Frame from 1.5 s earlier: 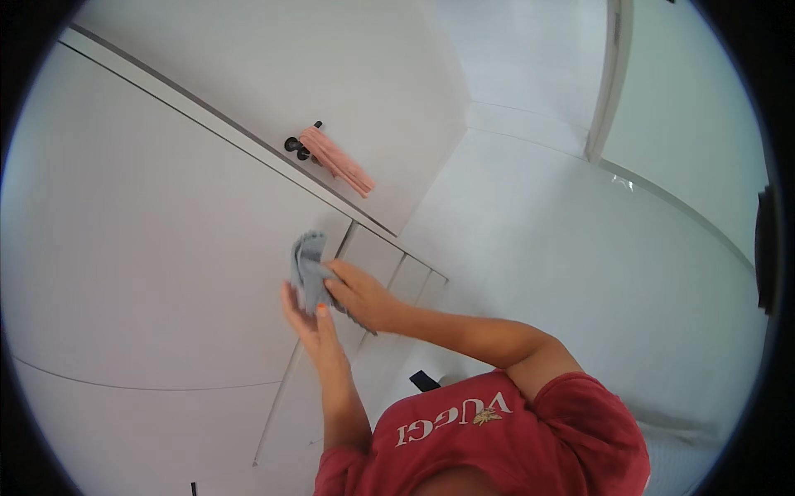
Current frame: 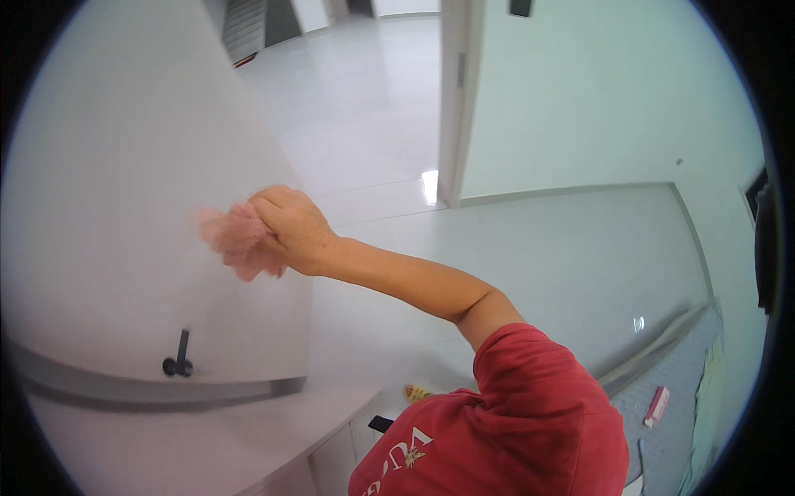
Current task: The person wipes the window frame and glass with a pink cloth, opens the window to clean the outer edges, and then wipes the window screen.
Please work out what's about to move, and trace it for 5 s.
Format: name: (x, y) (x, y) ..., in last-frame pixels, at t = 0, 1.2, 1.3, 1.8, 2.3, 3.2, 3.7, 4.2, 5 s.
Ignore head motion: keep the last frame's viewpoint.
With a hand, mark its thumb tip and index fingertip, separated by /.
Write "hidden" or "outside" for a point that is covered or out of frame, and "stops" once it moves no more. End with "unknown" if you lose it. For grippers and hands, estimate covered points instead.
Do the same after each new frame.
pink cloth: (242, 241) (657, 156) (661, 158) (718, 236) (741, 207) hidden hidden hidden hidden
gray cloth: hidden (657, 195) (661, 202) (688, 179) (677, 155) (724, 157) (728, 152) (734, 151) (737, 155)
left hand: (283, 461)/(280, 458) (660, 191)/(660, 196) (664, 197)/(664, 200) (691, 176)/(689, 184) (679, 151)/(678, 155) (726, 153)/(724, 157) (729, 148)/(728, 152) (735, 149)/(734, 152) (738, 152)/(736, 156)
right hand: (261, 228)/(254, 220) (668, 222)/(650, 223) (673, 215)/(654, 216) (718, 246)/(713, 241) (744, 219)/(739, 215) unknown

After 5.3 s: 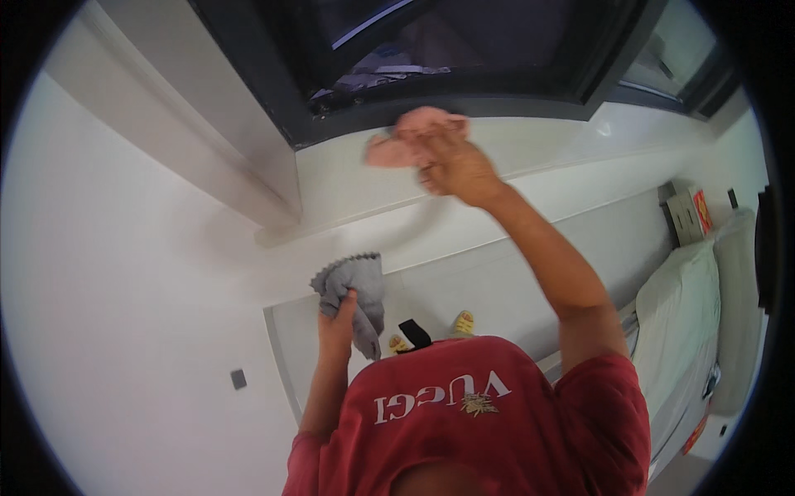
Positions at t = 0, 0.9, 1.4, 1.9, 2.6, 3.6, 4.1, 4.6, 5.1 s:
pink cloth: (416, 139) (545, 112) (492, 127) (363, 121) (396, 159) (269, 128) (480, 63) (620, 79) (628, 87)
gray cloth: (354, 294) (396, 194) (353, 304) (342, 238) (588, 406) hidden hidden hidden hidden
left hand: (351, 291)/(348, 279) (390, 193)/(371, 177) (346, 301)/(334, 294) (319, 212)/(318, 207) (464, 209)/(473, 164) (275, 170)/(260, 145) (460, 108)/(439, 81) (611, 112)/(603, 89) (599, 107)/(592, 82)
right hand: (428, 168)/(416, 136) (530, 115)/(531, 102) (499, 146)/(485, 120) (351, 151)/(337, 129) (585, 400)/(580, 395) (265, 167)/(258, 155) (453, 102)/(443, 96) (623, 99)/(619, 91) (617, 101)/(618, 82)

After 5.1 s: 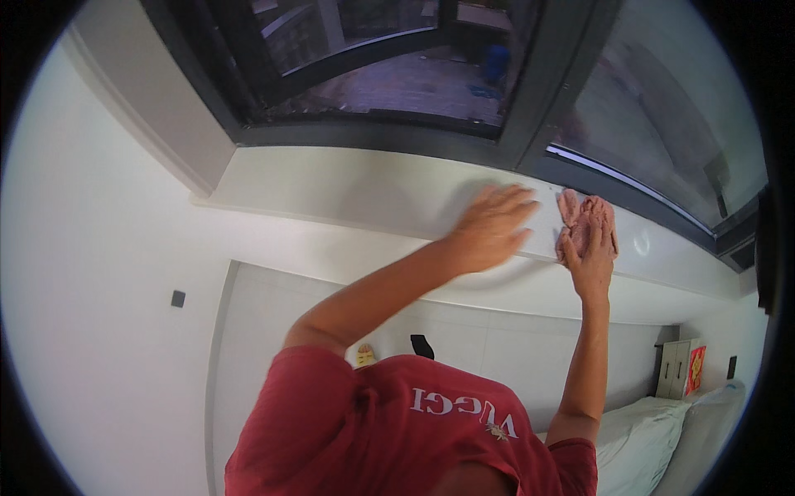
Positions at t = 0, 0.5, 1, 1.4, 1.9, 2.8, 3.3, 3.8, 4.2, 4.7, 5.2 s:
pink cloth: (586, 223) (447, 155) (369, 114) (397, 123) (553, 153) (653, 192) (685, 217) (651, 188) (652, 190) (668, 197) (702, 223)
left hand: (523, 231)/(532, 203) (309, 174)/(295, 152) (342, 134)/(334, 122) (373, 131)/(373, 119) (526, 177)/(522, 144) (633, 218)/(627, 183) (680, 241)/(676, 220) (624, 217)/(631, 189) (630, 220)/(627, 188) (652, 219)/(650, 195) (653, 233)/(660, 206)
right hand: (576, 234)/(592, 214) (495, 174)/(492, 154) (333, 158)/(329, 137) (364, 152)/(353, 134) (509, 178)/(498, 160) (623, 205)/(617, 190) (671, 226)/(672, 210) (609, 209)/(608, 184) (615, 213)/(611, 184) (638, 216)/(638, 191) (692, 229)/(691, 220)

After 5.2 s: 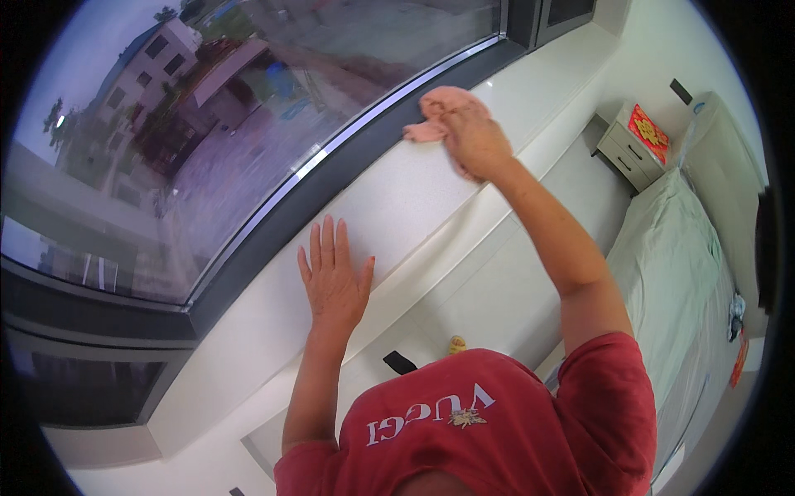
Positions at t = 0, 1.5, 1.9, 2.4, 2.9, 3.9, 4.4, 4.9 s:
pink cloth: (450, 117) (326, 214) (363, 170) (473, 90) (538, 53) (525, 47) (510, 50) (487, 45)
left hand: (366, 257)/(340, 220) (365, 252)/(324, 224) (403, 202)/(360, 180) (494, 118)/(464, 94) (552, 73)/(533, 58) (366, 213)/(345, 191) (326, 237)/(294, 221) (326, 253)/(275, 239)
right hand: (452, 132)/(444, 119) (343, 254)/(317, 233) (385, 206)/(356, 190) (482, 119)/(466, 104) (541, 67)/(529, 58) (522, 49)/(518, 39) (510, 59)/(498, 42) (499, 63)/(474, 44)

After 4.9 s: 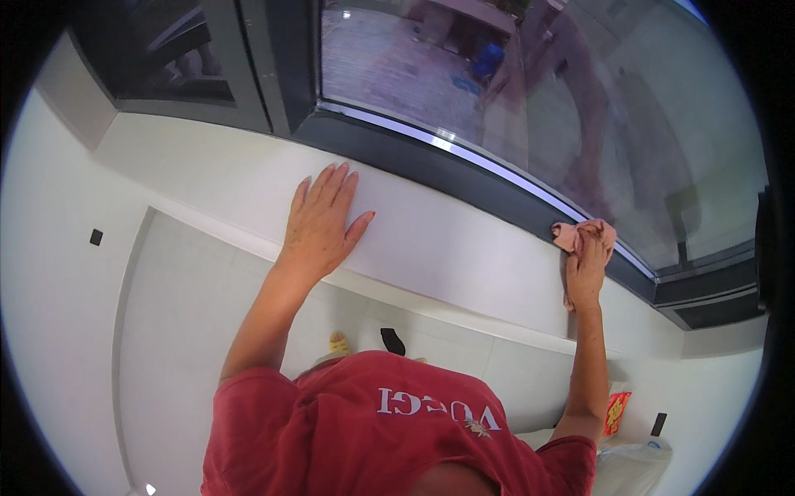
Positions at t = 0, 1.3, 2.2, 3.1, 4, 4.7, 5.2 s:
pink cloth: (585, 241) (460, 155) (671, 324) hidden hidden hidden (711, 290)
left hand: (361, 215)/(352, 176) (453, 257)/(434, 170) (646, 355)/(664, 325) unknown
right hand: (576, 257)/(580, 230) (415, 228)/(406, 186) (673, 326)/(677, 318) unknown

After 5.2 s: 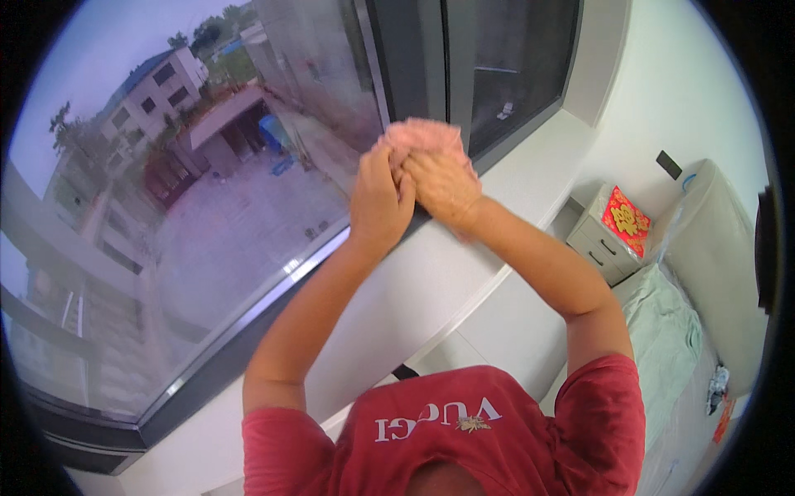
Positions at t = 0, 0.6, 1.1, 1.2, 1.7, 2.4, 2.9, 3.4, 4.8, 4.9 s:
pink cloth: (426, 149) (439, 208) outside outside (387, 65) (435, 165) (434, 207) (383, 271) (533, 154) (541, 145)
left hand: (406, 177)/(392, 149) (384, 114)/(372, 84) outside outside (303, 4)/outside (408, 25)/outside (408, 117)/(412, 74) (383, 309)/(363, 279) (533, 171)/(513, 149) (546, 157)/(527, 137)
right hand: (408, 186)/(395, 171) (444, 185)/(434, 176) unknown

